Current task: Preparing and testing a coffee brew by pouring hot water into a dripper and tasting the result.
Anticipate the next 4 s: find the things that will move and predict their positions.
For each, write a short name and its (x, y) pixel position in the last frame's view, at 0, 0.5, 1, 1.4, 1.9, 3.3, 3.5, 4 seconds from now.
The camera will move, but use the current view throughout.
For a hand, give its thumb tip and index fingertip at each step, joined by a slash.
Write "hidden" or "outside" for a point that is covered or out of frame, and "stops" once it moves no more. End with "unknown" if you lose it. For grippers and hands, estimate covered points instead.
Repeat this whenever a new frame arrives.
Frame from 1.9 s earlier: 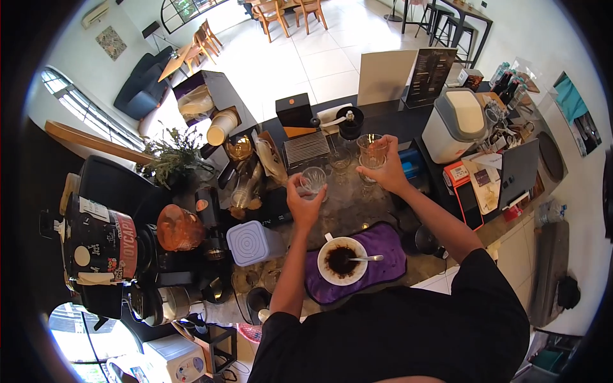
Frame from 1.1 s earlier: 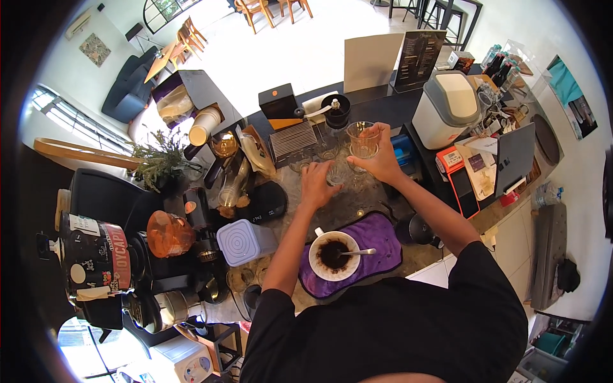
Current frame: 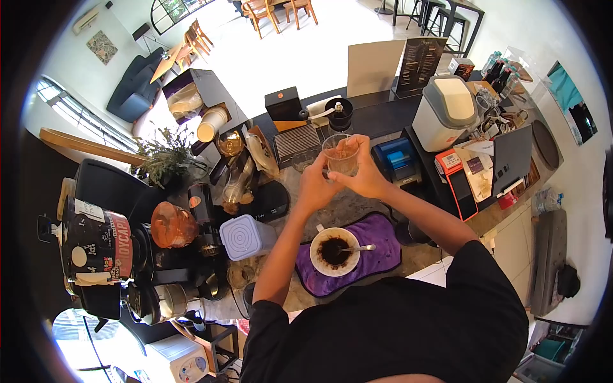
small ribbed glass: hidden (337, 183) (334, 197) (342, 206) (345, 200) (349, 191) stops
wide clear glass: (341, 155) (349, 172) (366, 172) (365, 185) (367, 189) (373, 185) stops
left hand: (350, 179)/(339, 150) (349, 199)/(337, 171) (340, 211)/(332, 186) (346, 219)/(340, 196) (352, 213)/(344, 190) (355, 205)/(339, 191) (353, 204)/(339, 190) (353, 202)/(342, 186)
right hand: (333, 174)/(351, 143) (346, 190)/(347, 162) (369, 187)/(359, 157) (370, 200)/(359, 175) (371, 206)/(365, 175) (376, 198)/(366, 176) (378, 187)/(373, 176) (381, 184)/(378, 174)

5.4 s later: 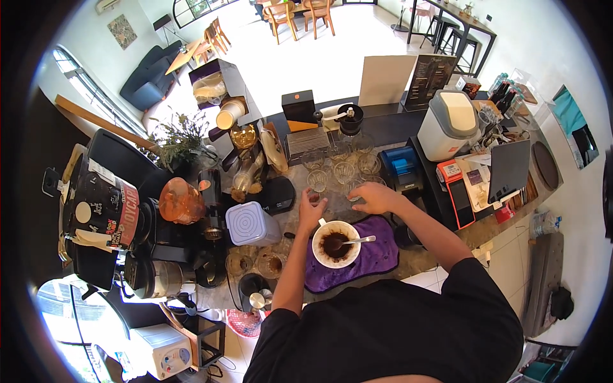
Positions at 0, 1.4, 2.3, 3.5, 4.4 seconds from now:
left hand: (326, 199)/(310, 188) (326, 188)/(307, 166) (294, 215)/(287, 205) outside outside
right hand: (356, 209)/(353, 199) (353, 216)/(347, 203) (350, 212)/(346, 199) outside outside

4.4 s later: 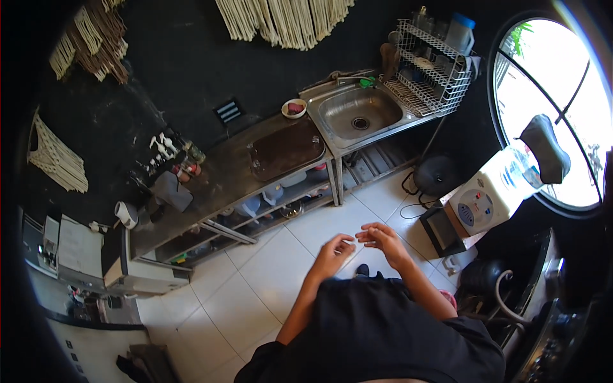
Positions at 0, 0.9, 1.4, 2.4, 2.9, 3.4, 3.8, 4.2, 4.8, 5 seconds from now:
clear shot glass: hidden (253, 148) (253, 148) (250, 153) (274, 143) (371, 223) (379, 341) outside outside hidden
clear shot glass: hidden hidden (266, 169) (279, 156) (286, 150) (380, 244) (364, 355) outside outside outside
clear shot glass: hidden hidden (322, 157) (328, 167) (346, 185) (373, 280) (345, 377) outside outside outside
left hand: (353, 248)/(352, 242) (271, 173)/(263, 168) (265, 163)/(270, 169) (258, 155)/(252, 156) (284, 148)/(282, 149) (378, 240)/(378, 236) (369, 351)/(370, 346) outside outside outside
right hand: (371, 230)/(363, 229) (318, 164)/(322, 148) (322, 153)/(327, 155) (331, 162)/(330, 166) (353, 182)/(351, 185) (388, 285)/(390, 276) outside outside outside outside

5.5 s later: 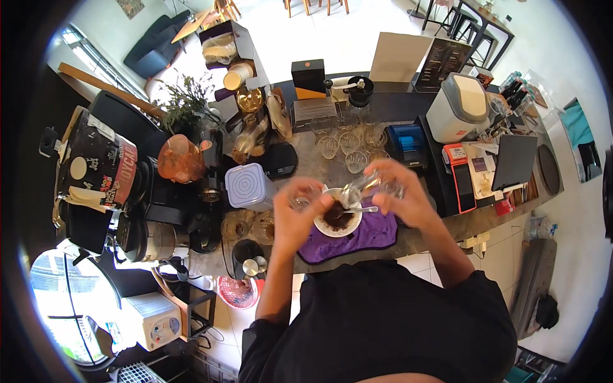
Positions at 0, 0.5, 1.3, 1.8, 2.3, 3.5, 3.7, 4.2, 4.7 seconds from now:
clear shot glass: (301, 201) (306, 163) (311, 159) stops
clear shot glass: (356, 190) (357, 143) (339, 173) (339, 174) (335, 167) hidden hidden hidden hidden
clear shot glass: (391, 191) (372, 141) hidden hidden (335, 149) (315, 172) hidden hidden hidden
left hand: (326, 195)/(319, 187) (316, 164)/(310, 159) (320, 159)/(310, 151) (321, 160)/(306, 149) (317, 182)/(308, 174) (312, 184)/(302, 168) (311, 181)/(300, 168) (309, 178)/(297, 166) (308, 181)/(300, 171)
right hand: (372, 203)/(369, 183) (359, 152)/(360, 133) (345, 182)/(340, 167) (344, 184)/(340, 165) (332, 163)/(327, 146) (327, 187)/(315, 177) stops

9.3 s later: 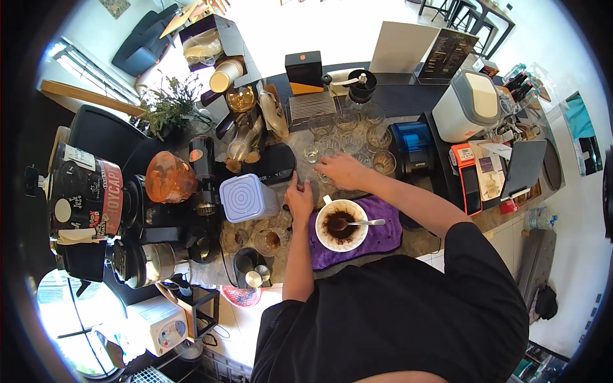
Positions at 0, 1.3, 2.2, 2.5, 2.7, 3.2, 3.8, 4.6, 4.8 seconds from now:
metal spoon: (366, 223) (366, 223) (366, 223) (366, 223) (366, 223) (366, 217) (359, 221) (320, 228) (324, 222)
left hand: (307, 181)/(294, 171) (304, 181)/(293, 169) (306, 188)/(303, 179) (301, 209)/(303, 197) (307, 217)/(312, 204) (302, 222)/(311, 211) (324, 226)/(319, 218) (316, 227)/(309, 229) (322, 225)/(314, 228)
right hand: (332, 182)/(319, 169) (331, 183)/(320, 169) (339, 182)/(329, 168) (374, 209)/(373, 190) (376, 221)/(381, 204) (371, 214)/(377, 211) (362, 211)/(368, 208) (459, 232)/(469, 224) (435, 234)/(441, 225)

